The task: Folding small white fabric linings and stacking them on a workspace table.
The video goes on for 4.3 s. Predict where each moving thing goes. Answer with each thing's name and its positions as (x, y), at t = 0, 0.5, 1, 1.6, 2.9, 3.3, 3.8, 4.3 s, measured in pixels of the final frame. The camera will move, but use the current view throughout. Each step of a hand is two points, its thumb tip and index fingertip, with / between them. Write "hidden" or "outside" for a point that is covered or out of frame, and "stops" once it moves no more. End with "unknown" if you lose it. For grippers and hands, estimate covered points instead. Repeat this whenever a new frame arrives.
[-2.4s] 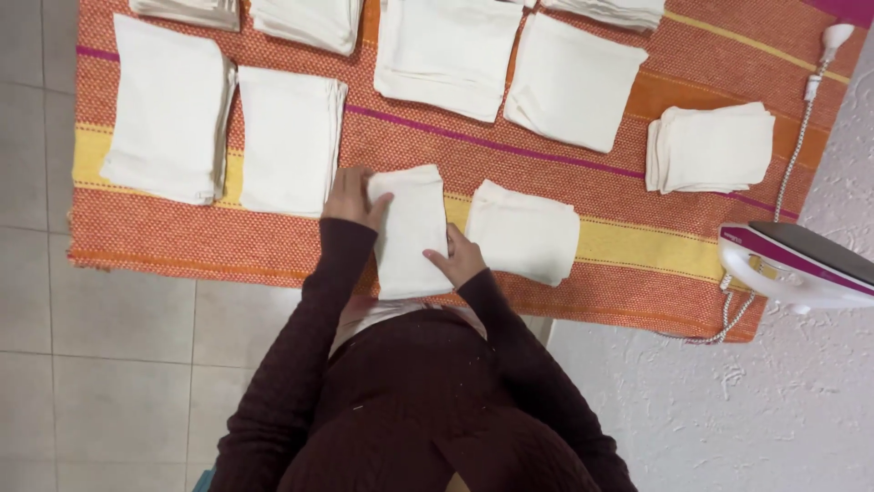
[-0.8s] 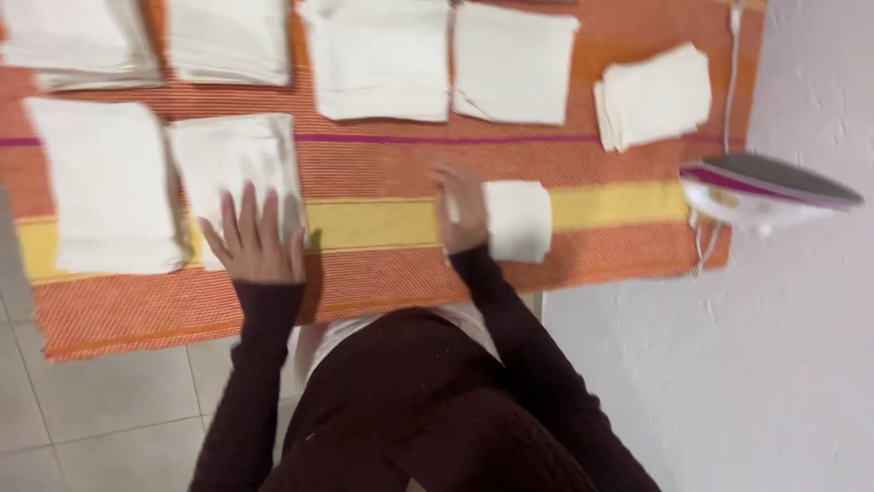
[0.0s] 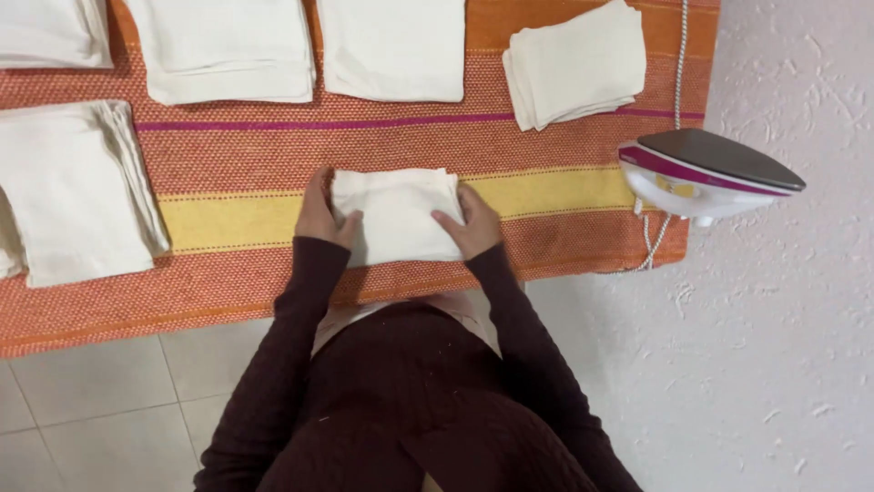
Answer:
small pile of white linings: (396, 215) (437, 219) (428, 219) (432, 224) (453, 209) stops
white fabric lining: hidden hidden hidden hidden (296, 179) (304, 195) stops
left hand: (364, 220)/(325, 170) (456, 204)/(461, 178) (482, 199)/(487, 185) (496, 256)/(492, 259) (352, 214)/(353, 195) (402, 213)/(390, 184) (405, 225)/(390, 208) (402, 200)/(390, 188)
right hand: (437, 216)/(451, 196) (482, 185)/(495, 166) (494, 195)/(497, 194) (487, 192)/(492, 180) (408, 210)/(407, 202) (452, 227)/(461, 225) (418, 219)/(408, 202) (442, 225)/(440, 220)

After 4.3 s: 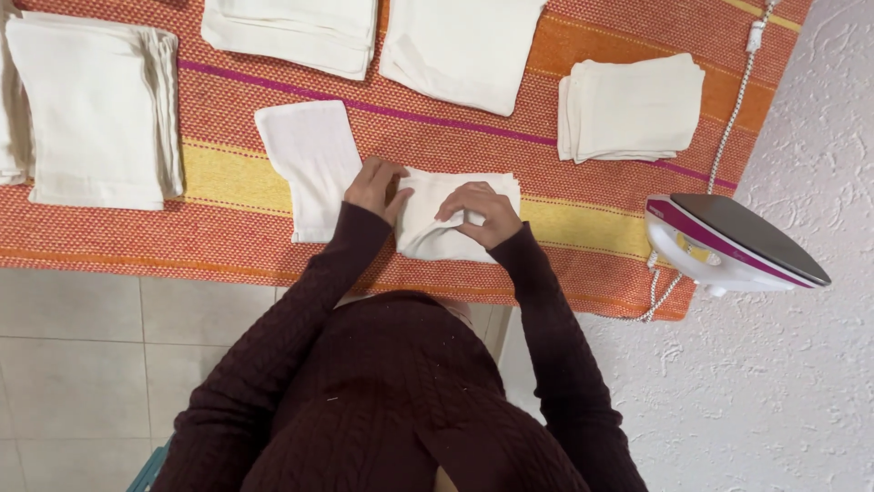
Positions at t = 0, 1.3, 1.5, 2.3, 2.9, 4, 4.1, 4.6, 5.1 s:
small pile of white linings: (457, 216) (457, 213) (461, 216) (339, 176) (340, 156) (328, 174) (333, 177) (304, 167) (304, 167)
white fabric lining: hidden hidden hidden (451, 202) (451, 202) (450, 216) (455, 220) (438, 240) (580, 274)
white fabric lining: hidden hidden hidden hidden hidden hidden hidden (417, 200) (458, 207)
left hand: (411, 191)/(402, 177) (394, 198)/(387, 175) (308, 203)/(267, 171) (292, 220)/(299, 198) (304, 208)/(279, 159) (374, 193)/(365, 141) (368, 189)/(358, 142) (389, 193)/(379, 157) (424, 204)/(415, 165)
right hand: (445, 226)/(445, 222) (436, 209)/(435, 193) (451, 210)/(455, 191) (350, 121)/(344, 110) (324, 179)/(351, 123) (409, 199)/(400, 178) (409, 196)/(403, 183) (437, 220)/(431, 217) (602, 247)/(608, 241)

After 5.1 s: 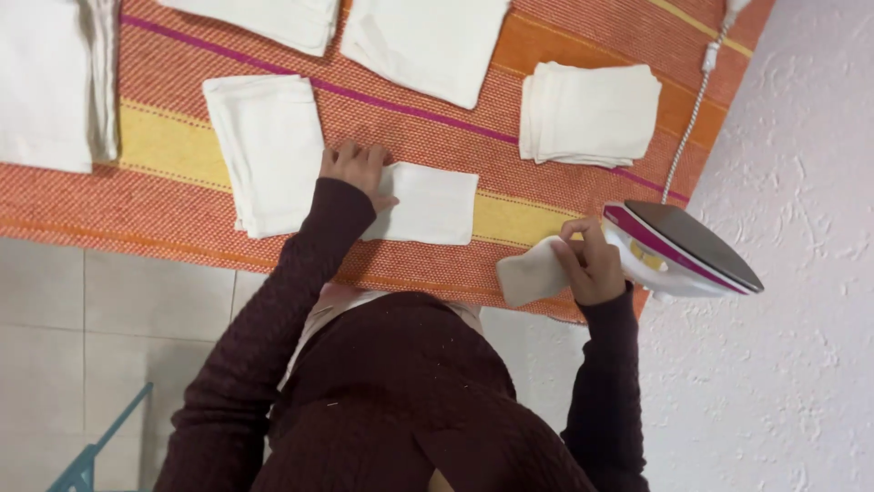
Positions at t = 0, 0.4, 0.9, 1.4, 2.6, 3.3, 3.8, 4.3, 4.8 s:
white fabric lining: (535, 271) (547, 267) (531, 290) (437, 237) (426, 213) (422, 208) (427, 216) (420, 205) (412, 204)
white fabric lining: (423, 204) (449, 222) (427, 215) (423, 168) hidden hidden (422, 175) hidden hidden
left hand: (390, 199)/(382, 160) (443, 237)/(437, 212) (405, 281)/(389, 281) (414, 225)/(411, 205) (393, 186)/(396, 180) (397, 175)/(384, 170) (403, 178)/(393, 149) (399, 162)/(394, 149) (392, 197)/(382, 183)
right hand: (556, 243)/(561, 238) (594, 256)/(580, 255) (579, 253)/(560, 259) (465, 224)/(446, 220) (433, 207)/(442, 174) (410, 184)/(411, 176) (438, 211)/(430, 196) (408, 154)/(411, 139) (577, 158)/(566, 160)

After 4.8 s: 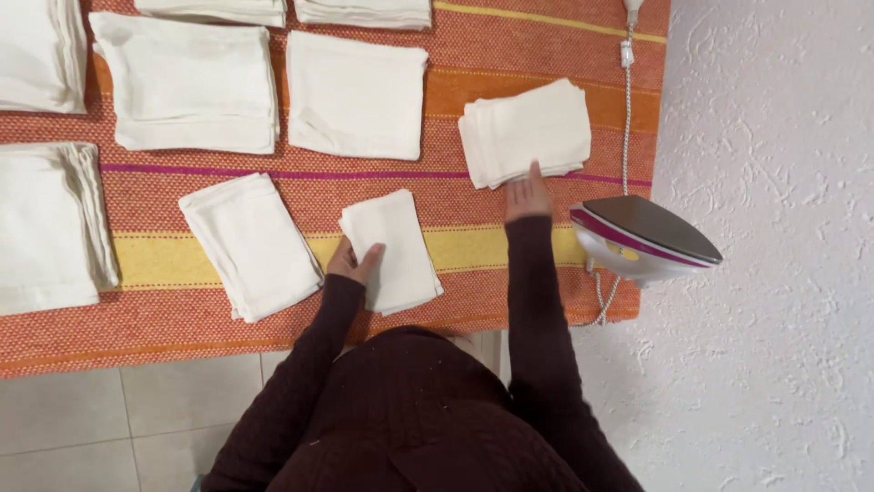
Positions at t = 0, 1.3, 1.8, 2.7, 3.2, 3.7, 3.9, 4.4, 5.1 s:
white fabric lining: (392, 251) (415, 257) (415, 257) (415, 257) hidden hidden hidden hidden hidden
uneven pile of white linings: (526, 133) (496, 255) (496, 254) (482, 241) stops
thin bundle of white linings: hidden hidden hidden (510, 294) (403, 260) (387, 258) (384, 254) (378, 258) (389, 261)
left hand: (377, 248)/(364, 237) (470, 229)/(465, 210) (475, 212)/(472, 206) (506, 294)/(502, 310) (389, 237)/(377, 220) (421, 318)/(426, 286) (418, 315)/(421, 288) (425, 306)/(416, 289) (420, 312)/(424, 282)
right hand: (536, 161)/(529, 164) (481, 218)/(486, 193) (488, 221)/(490, 220) (550, 275)/(536, 258) (430, 293)/(433, 283) (438, 330)/(452, 308) (435, 332)/(453, 308) (430, 327)/(441, 305) (419, 295)/(421, 284)

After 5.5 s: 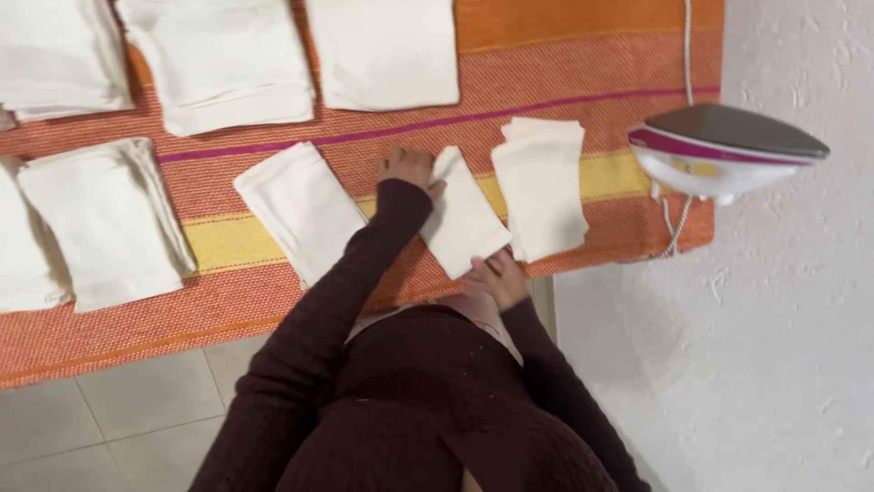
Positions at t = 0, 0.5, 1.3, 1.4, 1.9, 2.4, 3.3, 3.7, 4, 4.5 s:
small pile of white linings: (298, 209) (298, 209) (281, 199) (275, 200) (266, 205) (286, 197) (130, 232) stops
thin bundle of white linings: (457, 215) (383, 168) hidden hidden hidden hidden hidden hidden hidden hidden
left hand: (440, 189)/(424, 166) (355, 172)/(356, 133) (323, 242)/(322, 241) (315, 245)/(316, 245) (261, 215)/(224, 202) (286, 200)/(239, 184) outside outside outside outside
right hand: (469, 266)/(482, 253) (413, 201)/(416, 187) (299, 170)/(303, 150) (301, 171)/(302, 147) (298, 177)/(309, 141) (282, 172)/(307, 145) outside outside outside outside

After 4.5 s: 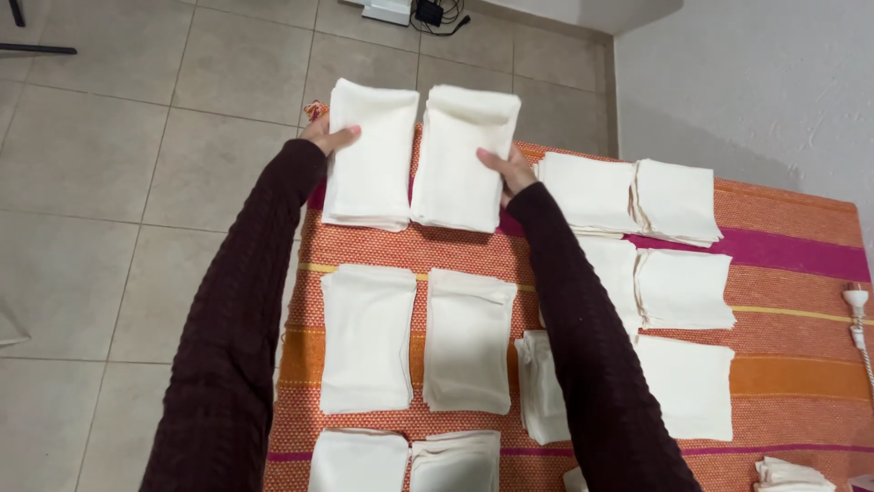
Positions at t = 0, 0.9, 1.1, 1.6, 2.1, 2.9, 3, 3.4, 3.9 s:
stack of white linings: (455, 465) (455, 465) (455, 465) (455, 465) (455, 465) outside outside (516, 486) outside
stack of white linings: (359, 463) (359, 463) (359, 463) (359, 463) (359, 463) outside outside (417, 491) outside
small pile of white linings: (574, 481) (574, 481) (574, 481) (574, 481) (574, 481) (574, 481) (574, 481) (574, 481) outside
stack of white linings: (370, 154) (384, 194) (384, 194) (384, 194) (384, 194) hidden hidden hidden hidden
stack of white linings: (464, 159) (479, 200) (479, 200) (479, 200) (479, 200) (479, 200) (479, 200) (479, 200) hidden
stack of white linings: (367, 339) (366, 351) (374, 357) (378, 327) (402, 317) stops
stack of white linings: (468, 340) (471, 354) (477, 365) (474, 333) (493, 326) stops
left hand: (361, 134)/(355, 117) (345, 357)/(319, 326) (365, 360)/(346, 347) (376, 313)/(365, 290) (352, 383)/(346, 362) outside outside (397, 465)/(389, 447) outside
right hand: (479, 155)/(487, 137) (507, 342)/(532, 315) (506, 353)/(513, 335) (495, 311)/(494, 296) (529, 386)/(559, 355) outside outside (542, 478)/(549, 444) outside

